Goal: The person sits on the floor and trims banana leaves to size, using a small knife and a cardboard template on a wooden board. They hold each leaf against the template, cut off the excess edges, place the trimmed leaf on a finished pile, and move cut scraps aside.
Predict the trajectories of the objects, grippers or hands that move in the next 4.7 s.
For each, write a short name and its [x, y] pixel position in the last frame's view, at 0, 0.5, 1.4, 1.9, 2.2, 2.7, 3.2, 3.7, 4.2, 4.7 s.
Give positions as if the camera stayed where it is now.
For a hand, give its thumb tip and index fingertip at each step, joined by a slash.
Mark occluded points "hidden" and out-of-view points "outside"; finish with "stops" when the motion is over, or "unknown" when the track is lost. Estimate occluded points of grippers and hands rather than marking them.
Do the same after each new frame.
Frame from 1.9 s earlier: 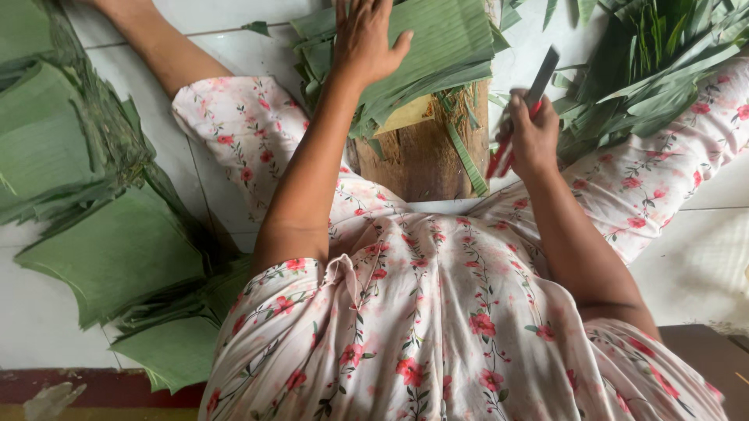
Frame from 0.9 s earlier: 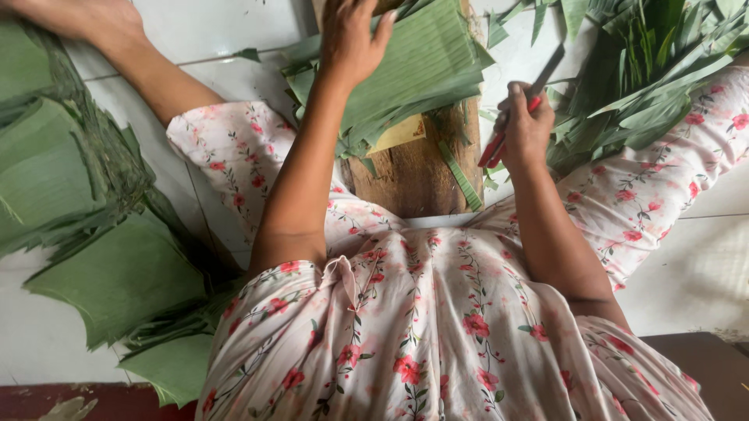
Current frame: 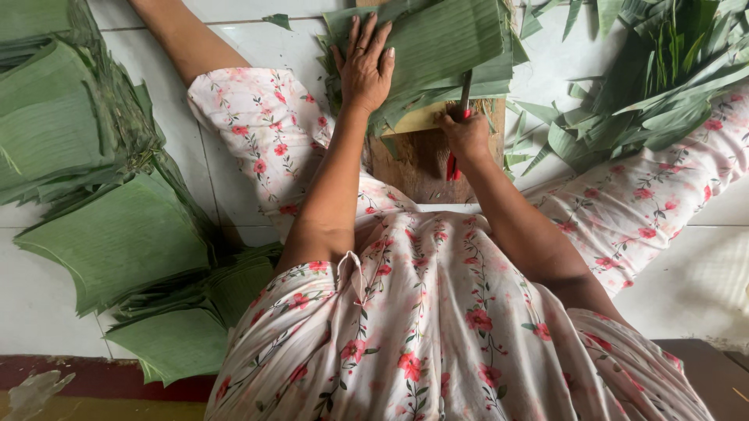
red-handled knife: [462, 117] [466, 120] [682, 219] [511, 98] [560, 67] [509, 46] [499, 39] [557, 103] [474, 39] [461, 26]
yellow cardboard template: [419, 118] [425, 119] [564, 162] [440, 56] [446, 57] [436, 59] stops
stack of banana leaf sheets: [427, 53] [423, 58] [434, 64] [402, 67] [415, 63] [410, 66] [405, 67] [403, 72] [369, 80] [367, 82]
left hand: [393, 45]/[391, 14] [420, 88]/[415, 53] [434, 120]/[430, 65] [394, 71]/[394, 61] [419, 90]/[412, 57] [421, 101]/[408, 57] [443, 92]/[431, 34] [441, 95]/[434, 28] [438, 90]/[432, 29] [444, 95]/[437, 31]
right hand: [441, 116]/[445, 113] [447, 117]/[451, 113] [635, 202]/[628, 202] [486, 90]/[487, 90] [525, 58]/[554, 47] [483, 58]/[502, 61] [469, 60]/[493, 42] [546, 110]/[557, 85] [478, 62]/[486, 50] [463, 48]/[477, 47]

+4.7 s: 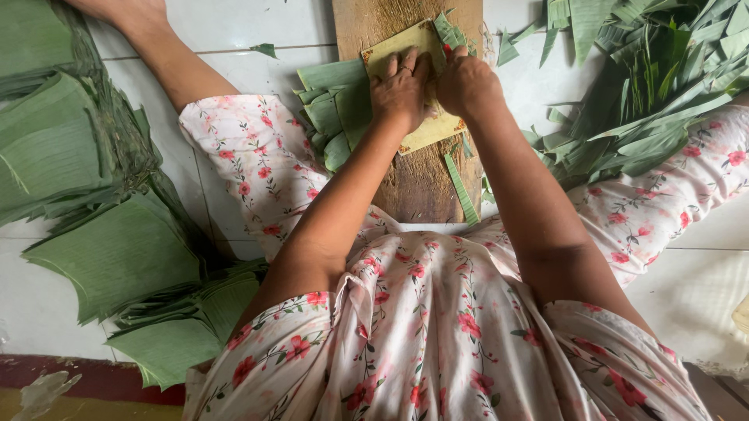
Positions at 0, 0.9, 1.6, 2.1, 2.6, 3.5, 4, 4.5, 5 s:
red-handled knife: [447, 49] [478, 143] [452, 56] [447, 53] [464, 109] [446, 53] [452, 73] [483, 132] [452, 58]
left hand: [432, 115]/[424, 53] [432, 109]/[423, 50] [422, 109]/[420, 59] [413, 100]/[419, 62] [420, 112]/[417, 61] [424, 113]/[414, 69] [406, 110]/[411, 68] [424, 111]/[411, 59] [411, 111]/[413, 68]
right hand: [449, 70]/[464, 68] [478, 165]/[490, 161] [463, 90]/[461, 39] [456, 89]/[455, 40] [471, 148]/[472, 101] [452, 89]/[452, 37] [460, 111]/[459, 64] [492, 151]/[499, 109] [461, 96]/[459, 41]

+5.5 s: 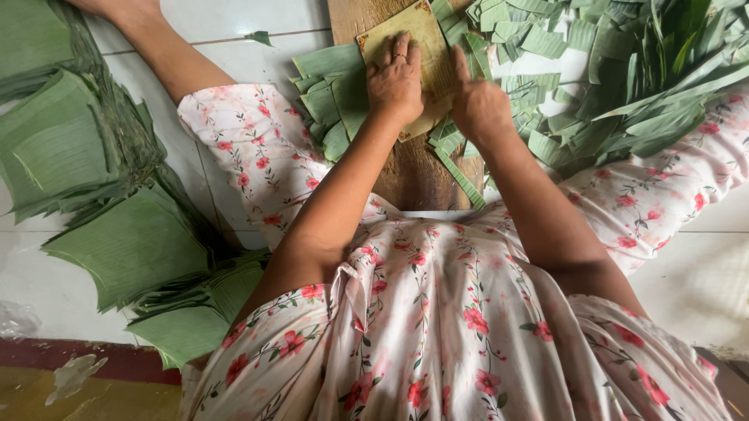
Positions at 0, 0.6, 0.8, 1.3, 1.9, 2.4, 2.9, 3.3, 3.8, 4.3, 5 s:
red-handled knife: [458, 58] [480, 110] [481, 99] [554, 81] [518, 115] [530, 107] [515, 107] [478, 116] [486, 110] [588, 83] [483, 92]
yellow cardboard template: [408, 70] [409, 66] [409, 68] [409, 67] [407, 67] [399, 67] [391, 67] [381, 73] [327, 95] [382, 72] [414, 66]
stack of banana leaf sheets: [349, 91] [346, 88] [346, 90] [345, 90] [342, 91] [345, 100] [345, 104] [358, 107] [321, 84] [435, 53] [402, 69]
left hand: [419, 92]/[413, 45] [426, 93]/[408, 38] [422, 93]/[408, 39] [427, 94]/[409, 38] [418, 85]/[413, 48] [410, 77]/[435, 52] [403, 82]/[429, 52] [404, 68]/[412, 66] [276, 128]/[221, 81] [372, 75]/[340, 72] [440, 97]/[420, 41]
right hand: [464, 100]/[465, 46] [484, 141]/[487, 95] [483, 125]/[488, 76] [544, 110]/[563, 60] [514, 140]/[529, 98] [519, 137]/[544, 99] [494, 127]/[503, 110] [467, 124]/[466, 116] [475, 118]/[475, 111] [554, 113]/[588, 82] [492, 125]/[499, 74]

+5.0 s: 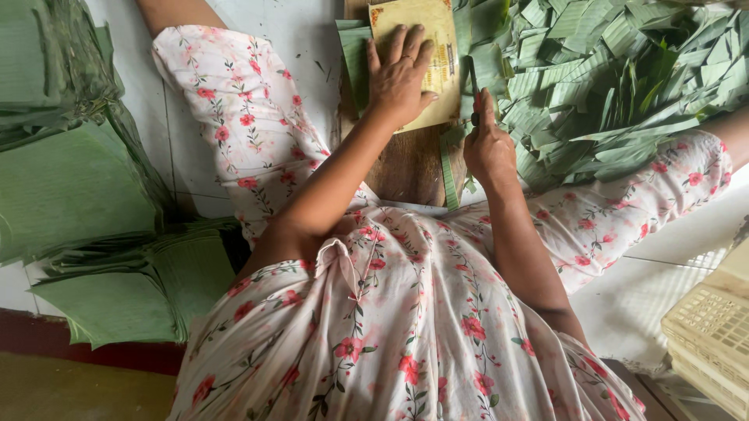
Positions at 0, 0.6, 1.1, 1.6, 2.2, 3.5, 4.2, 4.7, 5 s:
red-handled knife: [475, 103] [464, 29] [462, 35] [473, 125] [479, 64] [481, 181] [431, 156] [423, 175] [423, 175]
stack of banana leaf sheets: [404, 64] [372, 65] [370, 68] [373, 68] [373, 67] [366, 62] [375, 74] [375, 78] [374, 84]
left hand: [434, 100]/[426, 42] [418, 77]/[430, 36] [422, 69]/[430, 39] [439, 96]/[434, 35] [440, 96]/[430, 40] [439, 88]/[425, 36] [374, 71]/[334, 31] [370, 73]/[355, 16] [380, 84]/[363, 43]
right hand: [478, 136]/[492, 89] [464, 69]/[477, 10] [463, 82]/[475, 26] [474, 159]/[485, 113] [484, 105]/[496, 52] [484, 206]/[496, 166] [446, 179]/[445, 147] [425, 133]/[433, 97] [421, 116]/[435, 77]

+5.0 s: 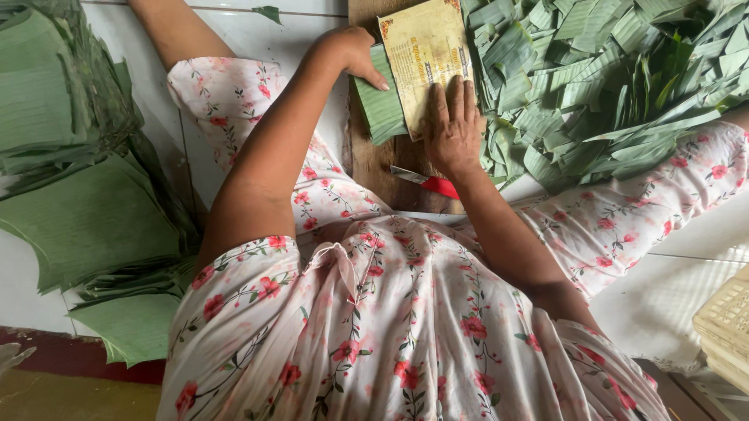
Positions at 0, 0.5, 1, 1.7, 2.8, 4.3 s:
stack of banana leaf sheets: [379, 94] [381, 102] [311, 72] [429, 56] [512, 169] outside
left hand: [385, 94]/[366, 53] [384, 96]/[381, 61] [274, 98]/[263, 71] [410, 130]/[390, 94] [518, 151]/[540, 137] [406, 128]/[401, 111]
right hand: [428, 122]/[439, 83] [426, 123]/[431, 87] [426, 128]/[434, 91] [425, 109]/[442, 72] [516, 180]/[527, 148] outside

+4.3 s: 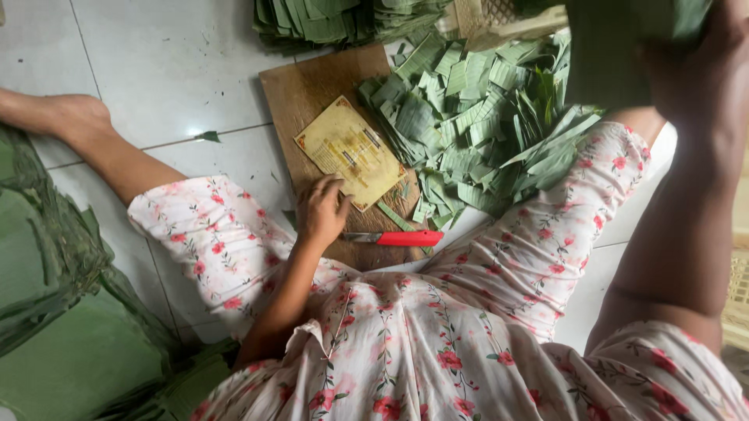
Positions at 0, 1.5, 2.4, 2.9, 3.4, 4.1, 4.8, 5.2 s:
stack of banana leaf sheets: [632, 49] [515, 7] hidden hidden hidden hidden hidden hidden
thick bundle of narrow banana leaves: [310, 21] [310, 21] [310, 22] [317, 20] [357, 8] [356, 170] [380, 147] [395, 231]
left hand: [350, 198]/[342, 185] [324, 191]/[315, 175] [339, 188]/[327, 169] [339, 187]/[327, 169] [323, 142]/[313, 126] [349, 195]/[357, 191] [368, 215]/[343, 161] [371, 222]/[360, 185]
right hand: [631, 68]/[666, 22] [498, 8]/outside [314, 56]/outside [314, 25]/outside [360, 8]/outside [388, 198]/[419, 145] [395, 199]/[389, 177] [393, 200]/[381, 182]

